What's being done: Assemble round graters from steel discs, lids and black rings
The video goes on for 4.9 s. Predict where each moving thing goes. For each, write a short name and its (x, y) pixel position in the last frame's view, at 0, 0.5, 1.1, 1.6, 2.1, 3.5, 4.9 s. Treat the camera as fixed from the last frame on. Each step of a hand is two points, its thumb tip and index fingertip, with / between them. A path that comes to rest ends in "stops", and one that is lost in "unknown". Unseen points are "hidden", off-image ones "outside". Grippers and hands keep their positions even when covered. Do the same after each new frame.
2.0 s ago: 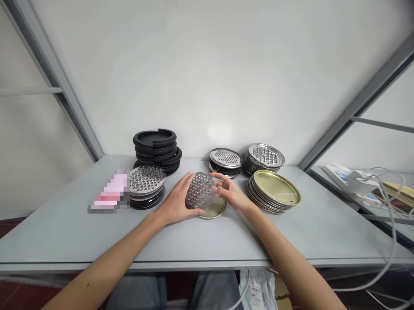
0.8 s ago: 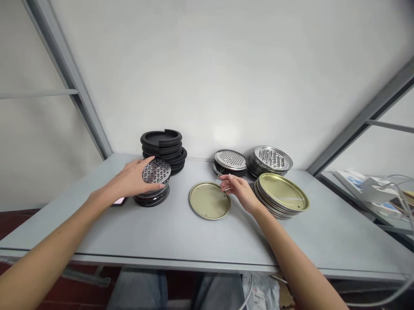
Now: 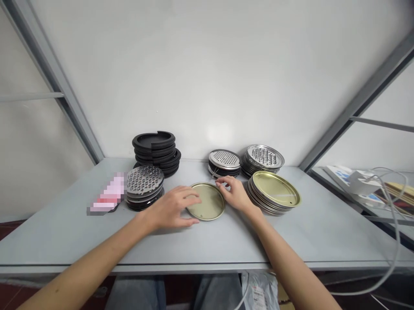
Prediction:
plain gold lid: (206, 201) (195, 189) (272, 179) (275, 186) (275, 184) (277, 187) (277, 187)
black ring holder: (224, 163) (224, 163) (224, 163) (224, 163) (224, 163) (220, 164) (197, 183)
rimmed perforated steel lid: (224, 158) (224, 158) (224, 158) (224, 158) (224, 158) (221, 159) (198, 186)
left hand: (196, 221)/(202, 205) (191, 201)/(197, 198) (189, 197)/(194, 191) (188, 196)/(193, 193) (189, 197)/(193, 195) (186, 198)/(191, 196) (193, 205)/(196, 183)
right hand: (217, 185)/(214, 185) (199, 208)/(191, 199) (269, 194)/(262, 183) (273, 201)/(266, 193) (272, 199)/(266, 191) (225, 169)/(222, 161) (212, 200)/(204, 190)

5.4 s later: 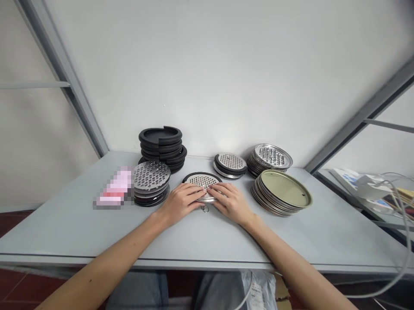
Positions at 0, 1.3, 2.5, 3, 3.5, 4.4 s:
black ring holder: (202, 183) (208, 185) (210, 187) (187, 158) (149, 127) (161, 131)
rimmed perforated steel lid: (203, 185) (212, 184) (240, 173) (239, 169) (212, 188) (210, 190)
gold lid with perforated insert: (203, 195) (212, 193) (239, 181) (238, 177) (213, 194) (211, 196)
left hand: (204, 205)/(209, 193) (188, 190)/(199, 183) (192, 190)/(197, 177) (160, 166)/(165, 153) (145, 134)/(142, 126) (152, 138)/(151, 130)
right hand: (212, 201)/(206, 191) (229, 197)/(223, 185) (264, 178)/(257, 170) (252, 181)/(252, 173) (214, 205)/(209, 197) (213, 210)/(206, 204)

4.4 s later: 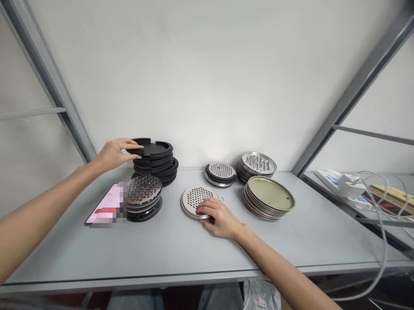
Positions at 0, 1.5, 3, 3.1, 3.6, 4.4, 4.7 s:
rimmed perforated steel lid: (200, 201) (199, 200) (201, 186) (204, 186) (199, 189) (196, 188) (241, 161)
left hand: (143, 154)/(142, 147) (163, 176)/(166, 164) (191, 203)/(187, 182) (193, 206)/(184, 178) (190, 205)/(197, 204) (188, 201)/(193, 195) (187, 200)/(189, 189)
right hand: (204, 220)/(196, 215) (193, 174)/(191, 167) (223, 187)/(220, 181) (224, 184)/(222, 181) (217, 186)/(216, 189) (207, 202)/(202, 201) (242, 173)/(239, 172)

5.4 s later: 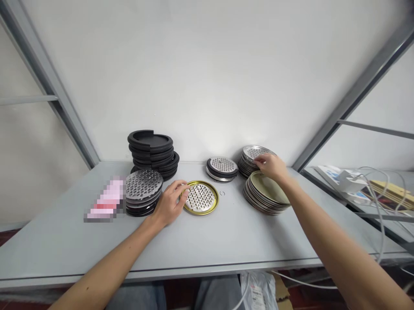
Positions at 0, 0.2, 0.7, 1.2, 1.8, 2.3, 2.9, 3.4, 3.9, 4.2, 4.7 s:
gold lid with perforated insert: (201, 197) (201, 197) (199, 197) (198, 194) (195, 195) (199, 202) (203, 206) stops
small metal ring clip: (223, 193) (223, 193) (223, 193) (221, 193) (220, 192) (220, 192) (209, 190) (210, 187) (211, 186) (211, 187) (209, 190)
left hand: (186, 192)/(191, 189) (188, 193)/(192, 190) (195, 208)/(194, 190) (187, 200)/(193, 185) (182, 198)/(186, 182) (183, 198)/(192, 186) (194, 208)/(194, 187) (194, 208)/(195, 190) stops
right hand: (254, 162)/(254, 162) (255, 161)/(254, 162) (254, 159)/(251, 157) (217, 185)/(211, 182) (221, 191)/(224, 192) (221, 193)/(224, 193) (210, 189)/(209, 189) (211, 186)/(209, 186) (211, 185)/(210, 185) (212, 186)/(210, 185) (209, 189)/(209, 190)

